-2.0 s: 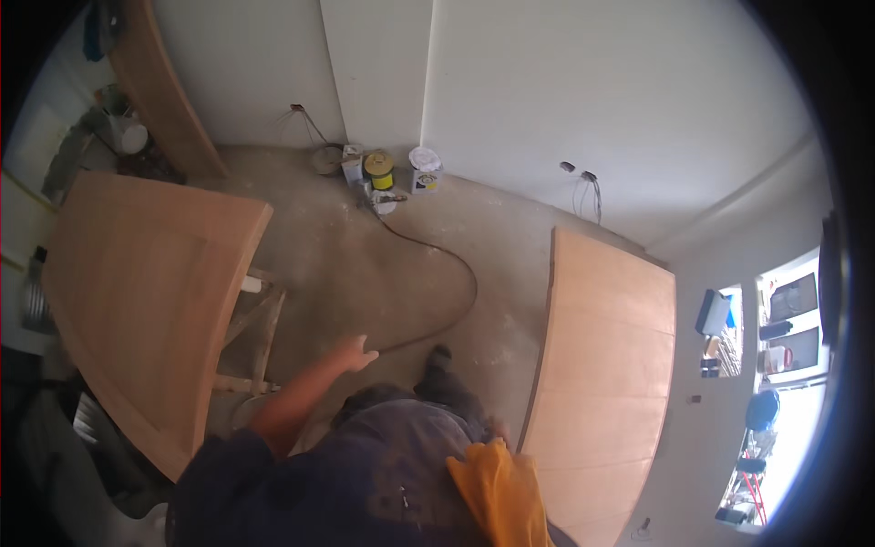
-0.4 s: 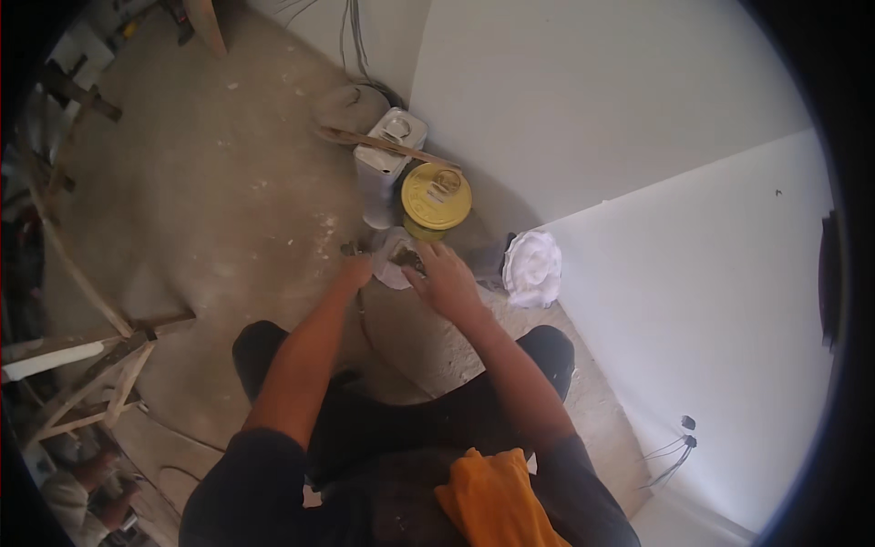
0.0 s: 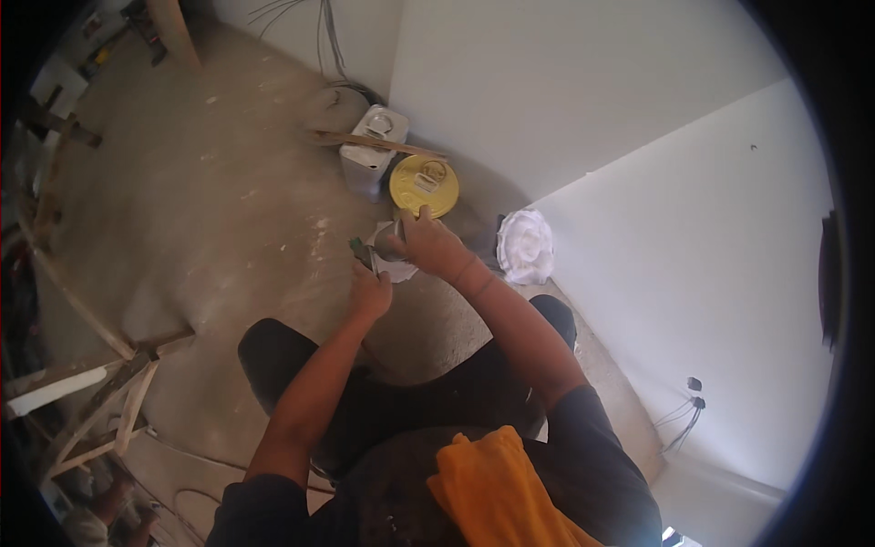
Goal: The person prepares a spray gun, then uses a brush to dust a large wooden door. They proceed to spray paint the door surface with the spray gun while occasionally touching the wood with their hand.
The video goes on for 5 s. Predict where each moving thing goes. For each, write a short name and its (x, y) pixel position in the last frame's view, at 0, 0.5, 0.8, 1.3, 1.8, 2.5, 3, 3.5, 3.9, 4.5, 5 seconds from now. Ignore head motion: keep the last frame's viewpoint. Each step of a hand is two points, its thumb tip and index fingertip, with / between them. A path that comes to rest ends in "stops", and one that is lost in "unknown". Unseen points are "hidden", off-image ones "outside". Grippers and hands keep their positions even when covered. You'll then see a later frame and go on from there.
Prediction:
spray gun with metal cup: (373, 252) (405, 245) (421, 244) (452, 232) (496, 213) (521, 217) (505, 208) (403, 246) (337, 244) (368, 228) (343, 212)
round spray cup lid: (401, 230) (543, 238) hidden hidden hidden hidden hidden hidden hidden (388, 230) (341, 194)
rectangular tin topped with white cloth: (513, 246) (513, 246) (503, 248) (518, 254) (520, 257) (521, 255) (525, 259) (523, 255) (498, 247) (514, 252) (514, 252)
red air hose: (366, 353) (384, 340) (376, 327) (362, 301) (359, 252) (373, 236) (360, 241) (350, 337) (335, 338) (341, 342) (327, 311)
left hand: (384, 273)/(356, 261) (403, 268)/(373, 245) (419, 265)/(382, 235) (444, 254)/(413, 213) (467, 226)/(473, 179) (490, 217)/(512, 178) (479, 212)/(490, 169) (375, 246)/(358, 242) (322, 250)/(306, 238) (351, 247)/(328, 224) (332, 224)/(324, 221)
right hand: (392, 240)/(405, 218) (539, 219)/(541, 213) (500, 265)/(539, 238) (548, 256)/(556, 250) (552, 254)/(554, 246) (549, 251)/(549, 243) (549, 251)/(552, 245) (529, 251)/(549, 240) (483, 243)/(506, 230) (369, 255)/(379, 207) (336, 213)/(323, 161)

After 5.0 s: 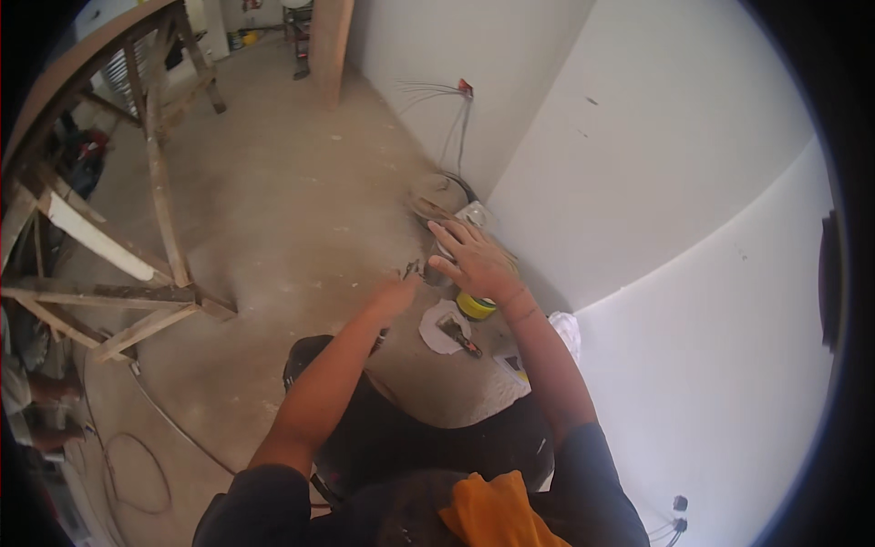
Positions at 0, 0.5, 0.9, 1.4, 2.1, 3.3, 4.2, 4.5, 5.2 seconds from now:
spray gun with metal cup: (427, 271) (404, 243) (404, 228) (411, 216) (409, 217) (410, 219) (437, 230) (437, 235) (439, 249)
round spray cup lid: (448, 246) (417, 207) (417, 182) (441, 175) (438, 174) (441, 176) (467, 189) (461, 198) (457, 212)
red air hose: (375, 349) (399, 352) (403, 347) hidden hidden hidden (421, 336) stops
left hand: (413, 278)/(403, 275) (399, 254)/(393, 266) (422, 250)/(385, 244) (428, 251)/(381, 232) (425, 252)/(376, 230) (430, 254)/(380, 230) (410, 255)/(375, 232) (408, 254)/(376, 232) (405, 250)/(375, 229)
right hand: (439, 258)/(444, 218) (395, 320)/(395, 263) (386, 268)/(399, 227) (407, 258)/(402, 221) (413, 258)/(405, 223) (411, 267)/(406, 219) (422, 261)/(430, 228) (422, 267)/(427, 232) (426, 279)/(429, 246)

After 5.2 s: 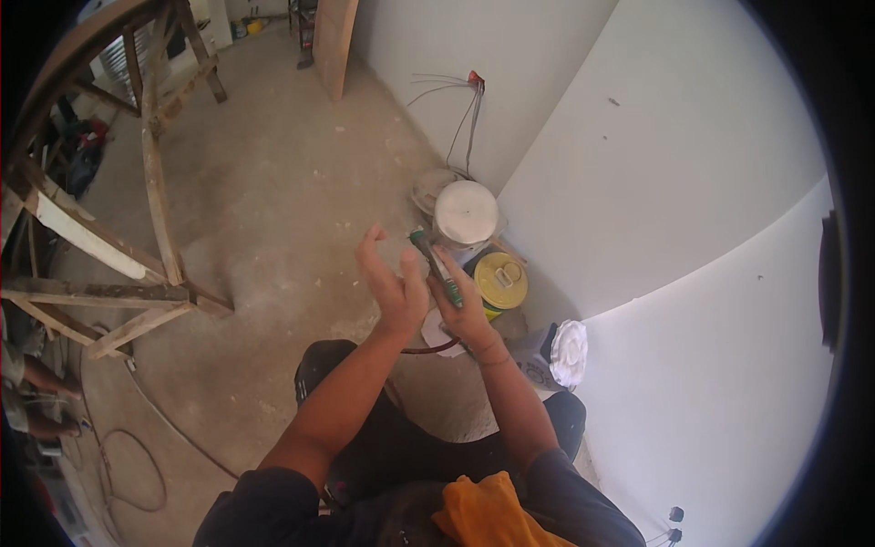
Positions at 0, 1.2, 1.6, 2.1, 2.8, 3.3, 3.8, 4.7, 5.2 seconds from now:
spray gun with metal cup: (446, 252) (463, 249) (488, 226) (405, 16) hidden hidden hidden hidden hidden
round spray cup lid: (466, 212) (495, 212) (530, 187) outside hidden hidden hidden hidden hidden
red air hose: (427, 350) (433, 356) (453, 351) hidden hidden hidden hidden hidden hidden
left hand: (409, 253)/(377, 229) (419, 252)/(388, 227) (388, 278)/(360, 259) (245, 399)/(232, 377) unknown
right hand: (431, 283)/(435, 248) (445, 279)/(455, 245) (472, 261)/(481, 226) (380, 75)/(370, 60) unknown

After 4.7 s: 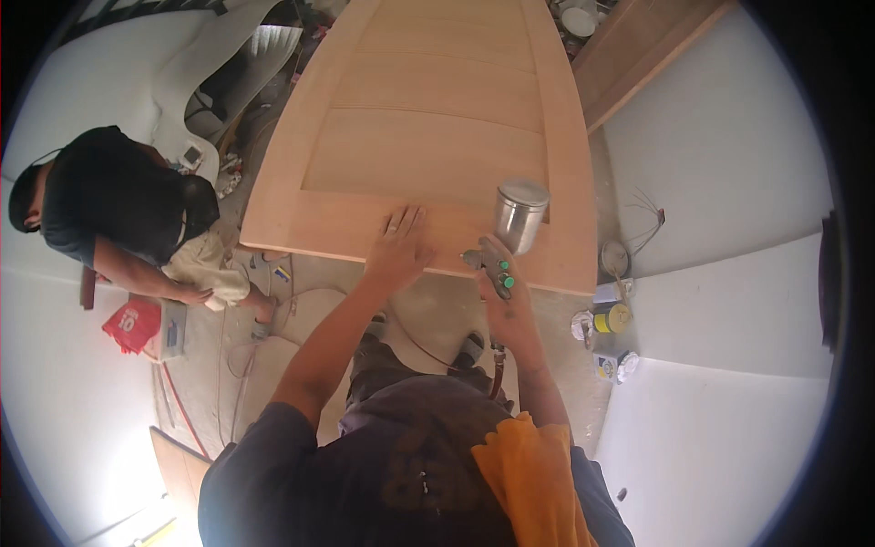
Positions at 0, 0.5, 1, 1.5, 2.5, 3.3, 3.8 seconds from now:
spray gun with metal cup: (502, 253) (346, 235) (301, 219) (312, 216) (393, 262) (603, 316) (574, 238)
round spray cup lid: (524, 193) (362, 171) (310, 155) (322, 152) (427, 198) (660, 295) (612, 212)
red air hose: (444, 362) (313, 323) (307, 334) (321, 339) (366, 383) (497, 387) hidden
left hand: (432, 248)/(425, 213) (315, 224)/(296, 195) (312, 231)/(302, 201) (322, 240)/(320, 211) (400, 272)/(422, 236) (566, 269)/(581, 249) (520, 239)/(537, 224)
right hand: (482, 275)/(489, 241) (333, 257)/(341, 219) (289, 245)/(296, 208) (302, 238)/(312, 201) (369, 281)/(391, 245) (574, 310)/(603, 295) (530, 257)/(568, 237)

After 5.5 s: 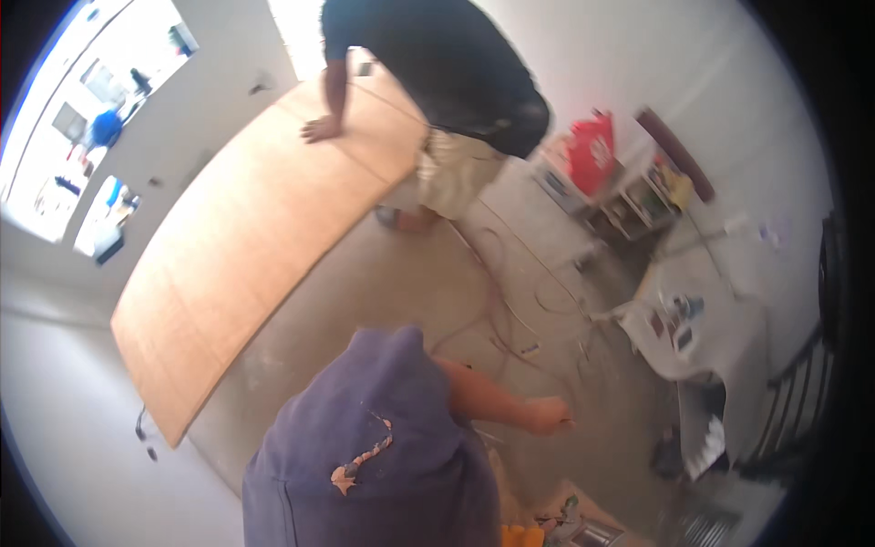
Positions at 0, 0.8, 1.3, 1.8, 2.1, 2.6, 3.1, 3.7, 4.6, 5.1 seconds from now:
spray gun with metal cup: (571, 526) (536, 404) (454, 435) (440, 451) (441, 461) (469, 476) (598, 406) (616, 418) (639, 426) (594, 498)
round spray cup lid: hidden (594, 397) (515, 446) (497, 483) (493, 492) (509, 512) (631, 429) (633, 453) (645, 483) outside
red air hose: hidden hidden hidden (391, 379) (413, 389) (455, 390) (553, 375) (589, 350) (641, 307) (626, 385)
left hand: (565, 435)/(553, 431) (339, 330)/(332, 329) (283, 282)/(269, 267) (288, 282)/(279, 261) (299, 290)/(289, 268) (381, 295)/(386, 296) (496, 239)/(484, 234) (658, 178)/(657, 175) (652, 234)/(653, 231) (643, 452)/(637, 459)
right hand: (581, 495)/(583, 495) (493, 385)/(518, 381) (432, 405)/(471, 409) (406, 435)/(452, 441) (413, 443)/(453, 452) (449, 453)/(479, 464) (585, 391)/(601, 402) (619, 400)/(616, 425) (648, 410)/(633, 443) (610, 475)/(592, 503)

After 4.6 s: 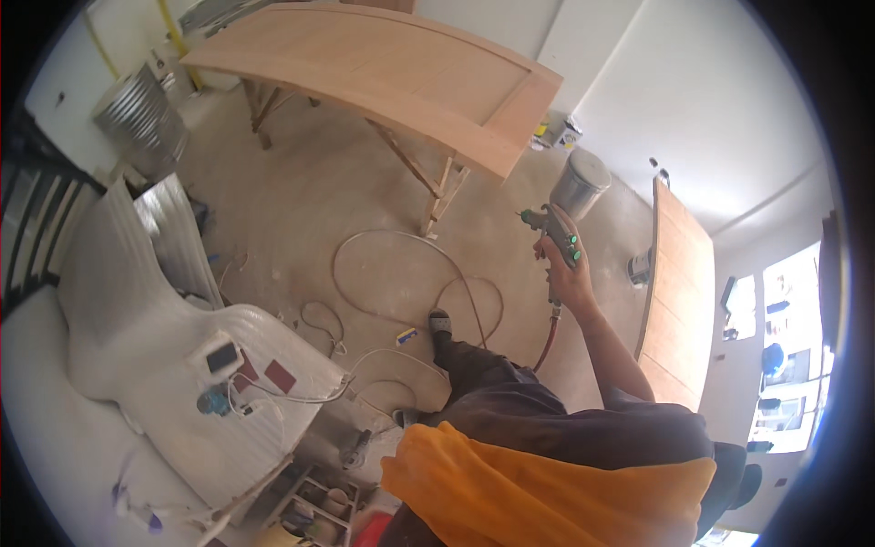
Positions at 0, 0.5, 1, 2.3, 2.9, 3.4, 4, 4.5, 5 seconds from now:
spray gun with metal cup: (563, 223) (563, 168) (536, 151) (448, 82) (449, 80) (430, 82) (464, 95) (506, 119) (537, 145)
round spray cup lid: (591, 168) (578, 126) (552, 118) (464, 55) (465, 51) (441, 52) (485, 70) (544, 96) (579, 128)
yellow-handled brush: hidden (432, 178) (414, 108) (367, 71) (391, 95) (344, 78) (314, 48) (330, 56) (351, 83)
red air hose: (544, 353) (573, 266) (553, 222) (445, 120) (445, 120) (440, 118) (446, 125) (466, 130) (487, 145)
left hand: (312, 485)/(303, 489) (428, 195)/(419, 190) (412, 106)/(402, 108) (381, 77)/(376, 79) (389, 90)/(388, 92) (342, 85)/(338, 85) (319, 58)/(314, 60) (322, 51)/(321, 59) (362, 111)/(355, 109)
right hand: (546, 238)/(552, 208) (553, 184)/(552, 162) (524, 164)/(525, 146) (433, 88)/(440, 82) (435, 83)/(441, 79) (417, 89)/(419, 83) (446, 101)/(454, 95) (488, 120)/(501, 116) (517, 144)/(533, 141)

